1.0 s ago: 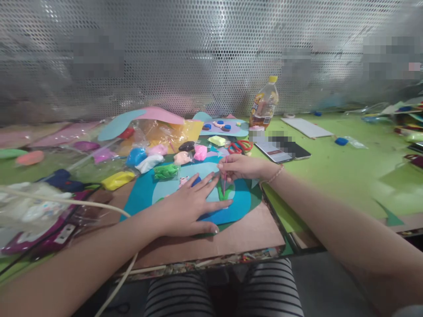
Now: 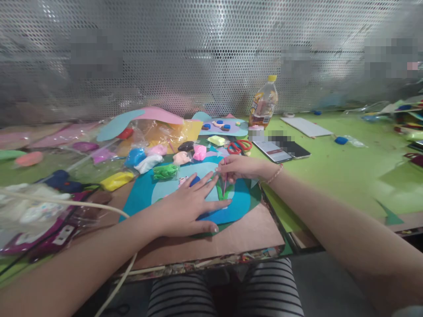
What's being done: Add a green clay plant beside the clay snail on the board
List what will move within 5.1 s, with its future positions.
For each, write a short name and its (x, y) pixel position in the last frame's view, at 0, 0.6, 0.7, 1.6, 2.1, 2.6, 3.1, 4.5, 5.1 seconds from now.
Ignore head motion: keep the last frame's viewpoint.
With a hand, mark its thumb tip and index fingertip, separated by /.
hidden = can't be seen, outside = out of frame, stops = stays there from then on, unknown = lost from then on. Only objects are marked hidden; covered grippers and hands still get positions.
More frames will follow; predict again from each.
pink plastic clay sculpting tool: (225, 179) (224, 180) (224, 180) (226, 179) (225, 177) (226, 165) (227, 163) (221, 180) (220, 180)
right hand: (214, 172)/(221, 176) (211, 172)/(223, 178) (211, 172)/(223, 178) (214, 172)/(223, 176) (216, 170)/(223, 173) (217, 158)/(225, 165) (218, 155)/(225, 163) (207, 172)/(220, 180) (205, 173)/(220, 180)

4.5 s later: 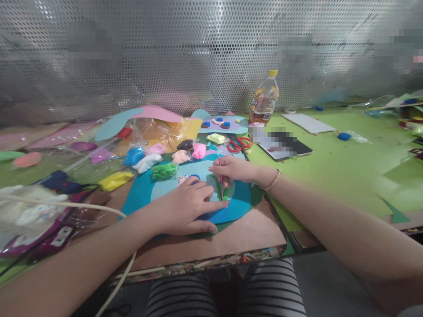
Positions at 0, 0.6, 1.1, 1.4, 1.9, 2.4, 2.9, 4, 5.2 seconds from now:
pink plastic clay sculpting tool: (221, 179) (221, 179) (221, 178) (221, 178) (222, 179) (223, 178) (223, 177) (230, 179) (232, 178)
left hand: (219, 232)/(228, 206) (219, 232)/(228, 206) (218, 232)/(228, 207) (218, 232)/(227, 206) (218, 232)/(228, 206) (219, 232)/(228, 206) (219, 232)/(229, 205) (219, 223)/(224, 199) (219, 226)/(225, 204)
right hand: (207, 171)/(220, 179) (205, 171)/(220, 179) (205, 172)/(221, 177) (204, 173)/(221, 178) (206, 172)/(222, 178) (208, 170)/(223, 178) (210, 164)/(222, 173) (216, 180)/(230, 176) (219, 177)/(229, 183)

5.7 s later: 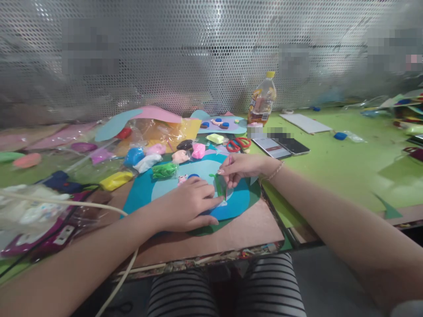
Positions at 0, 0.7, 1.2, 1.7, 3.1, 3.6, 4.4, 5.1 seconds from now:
left hand: (219, 224)/(224, 203) (222, 219)/(224, 194) (224, 218)/(225, 193) (224, 219)/(225, 194) (225, 219)/(224, 195) (225, 218)/(224, 195) (226, 215)/(225, 191) (228, 213)/(227, 190)
right hand: (217, 174)/(226, 182) (231, 178)/(229, 179) (232, 177)/(227, 177) (234, 177)/(228, 177) (232, 178)/(227, 179) (231, 178)/(228, 178) (231, 172)/(230, 173) (232, 168)/(231, 171)

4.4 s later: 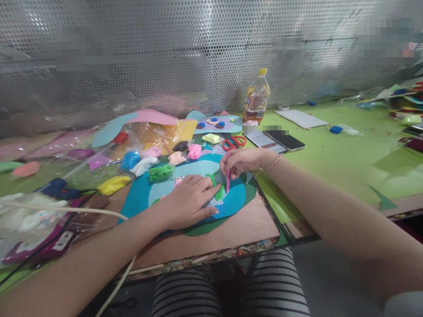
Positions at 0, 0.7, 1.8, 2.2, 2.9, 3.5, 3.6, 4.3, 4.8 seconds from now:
left hand: (221, 213)/(222, 191) (224, 212)/(223, 189) (222, 204)/(220, 184) (224, 216)/(228, 193) (223, 208)/(223, 185) stops
right hand: (226, 172)/(225, 172) (227, 167)/(227, 170) (226, 161)/(225, 161) (223, 166)/(222, 167) (227, 161)/(229, 166) (234, 172)/(227, 174) stops

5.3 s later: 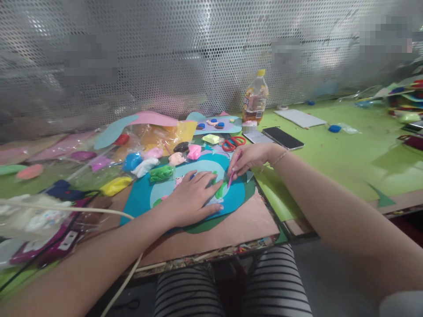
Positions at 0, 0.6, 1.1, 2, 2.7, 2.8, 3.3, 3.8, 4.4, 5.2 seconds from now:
pink plastic clay sculpting tool: (232, 173) (232, 168) (230, 168) (227, 168) (226, 167) (227, 167) (229, 166) (227, 167) (224, 164) (225, 158)
left hand: (223, 208)/(224, 186) (223, 207)/(224, 186) (222, 207)/(224, 186) (223, 211)/(227, 190) (223, 212)/(227, 191) (223, 212)/(227, 191) (223, 214)/(228, 193) (223, 214)/(228, 193) (223, 214)/(228, 194) (224, 220)/(232, 195)
right hand: (234, 173)/(229, 175) (233, 168)/(230, 170) (232, 168)/(229, 170) (228, 166)/(226, 167) (228, 165)/(226, 166) (228, 165)/(226, 166) (228, 168)/(226, 166) (225, 169)/(224, 166) (221, 166)/(223, 164) (221, 157)/(222, 152)

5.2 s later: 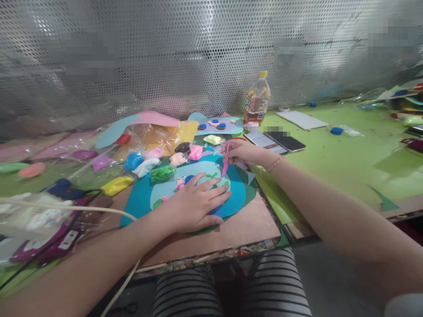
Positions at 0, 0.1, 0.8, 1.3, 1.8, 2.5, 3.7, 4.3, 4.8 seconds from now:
pink plastic clay sculpting tool: (226, 159) (226, 158) (227, 166) (227, 162) (225, 156) (227, 153) (232, 170) (226, 168) (216, 162)
left hand: (224, 222)/(233, 196) (224, 222)/(232, 195) (224, 216)/(229, 191) (224, 215)/(228, 189) (225, 208)/(225, 181) (228, 209)/(226, 183) (226, 208)/(224, 182) (219, 217)/(238, 212) (218, 214)/(234, 208)
right hand: (222, 158)/(224, 153) (222, 157)/(224, 153) (222, 164)/(224, 165) (224, 162)/(226, 162) (224, 151)/(226, 150) (223, 150)/(226, 151) (233, 173)/(227, 172) (223, 156)/(225, 162) (223, 161)/(221, 161)

